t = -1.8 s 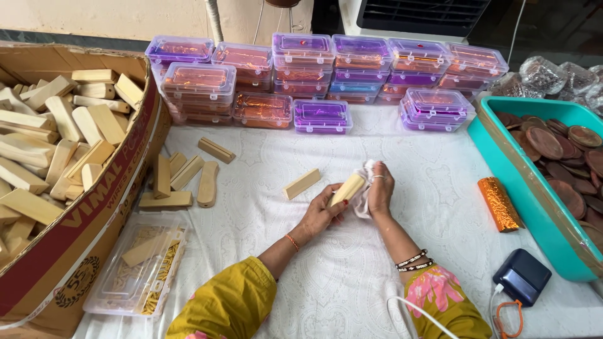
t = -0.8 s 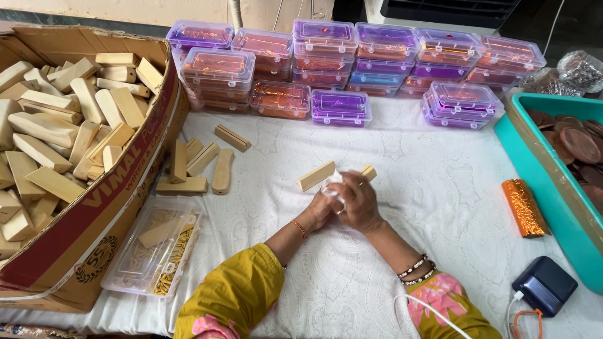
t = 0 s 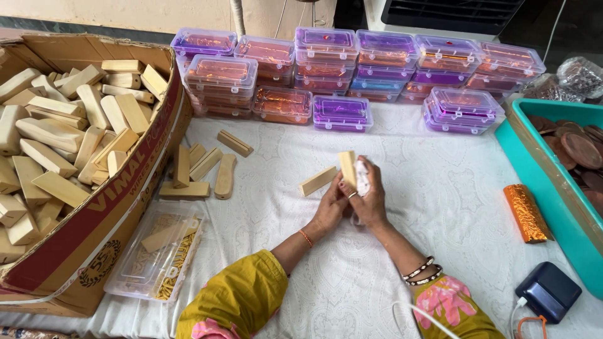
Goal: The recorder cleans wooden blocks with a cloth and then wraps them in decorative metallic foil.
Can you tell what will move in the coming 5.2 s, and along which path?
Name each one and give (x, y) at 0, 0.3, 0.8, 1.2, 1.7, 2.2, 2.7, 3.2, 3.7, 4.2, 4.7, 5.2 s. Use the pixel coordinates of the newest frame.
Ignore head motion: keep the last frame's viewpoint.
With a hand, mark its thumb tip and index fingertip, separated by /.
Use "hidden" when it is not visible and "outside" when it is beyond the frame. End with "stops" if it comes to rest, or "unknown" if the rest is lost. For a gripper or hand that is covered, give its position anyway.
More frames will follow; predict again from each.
grooved light wooden block: (349, 172) (343, 176) (373, 193) (366, 189) (357, 183) (352, 187) (355, 186) (359, 185) (367, 176) stops
grooved light wooden block: (318, 181) (318, 181) (318, 181) (318, 181) (318, 181) (318, 181) (318, 181) (318, 181) (321, 180) (334, 190) (349, 201) (350, 199)
white cleaning cloth: (362, 181) (358, 185) (394, 177) (340, 191) (386, 176) (373, 183) (354, 192) (388, 181) (385, 181) (337, 192) (360, 180) (339, 185)
left hand: (347, 196)/(345, 167) (336, 182)/(330, 164) (363, 212)/(362, 192) (347, 195)/(344, 179) (350, 194)/(339, 166) (344, 191)/(334, 168) (355, 200)/(356, 205) (362, 198)/(358, 181) (317, 195)/(323, 166) (339, 199)/(334, 164) (346, 209)/(354, 180) (341, 192)/(338, 180)
right hand: (342, 185)/(359, 158) (342, 186)/(352, 164) (387, 164)/(387, 164) (337, 201)/(344, 182) (382, 166)/(381, 165) (366, 170)/(366, 172) (348, 208)/(352, 185) (399, 163)/(389, 167) (397, 162)/(390, 167) (342, 189)/(345, 184) (356, 176)/(361, 177) (341, 192)/(343, 178)

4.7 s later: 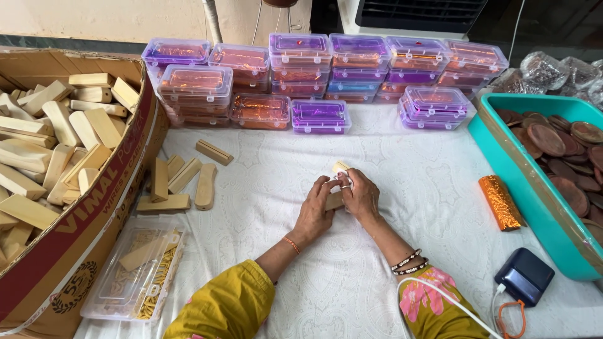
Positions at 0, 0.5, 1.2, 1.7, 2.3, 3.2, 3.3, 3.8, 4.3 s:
grooved light wooden block: (348, 172) (348, 172) (348, 172) (348, 172) (348, 172) (348, 172) (348, 172) (348, 172) (337, 179)
grooved light wooden block: (333, 201) (334, 199) (336, 196) (335, 194) (333, 193) (330, 195) (330, 195) (322, 176) (303, 174)
white cleaning cloth: (344, 180) (322, 185) (361, 178) (327, 190) (350, 180) (330, 189) (344, 181) (355, 183) (349, 181)
left hand: (332, 209)/(337, 180) (325, 192)/(322, 181) (341, 202)/(335, 195) (334, 200)/(338, 201) (327, 188)/(334, 195) (336, 198)/(339, 199) (339, 194)/(344, 196) (318, 184)/(307, 170) (313, 189)/(304, 164)
right hand: (340, 176)/(344, 176) (325, 192)/(327, 179) (362, 168)/(364, 166) (323, 202)/(325, 187) (351, 184)/(350, 174) (330, 193)/(335, 184) (345, 181)/(347, 179) (347, 185)/(353, 166) (341, 184)/(346, 168)

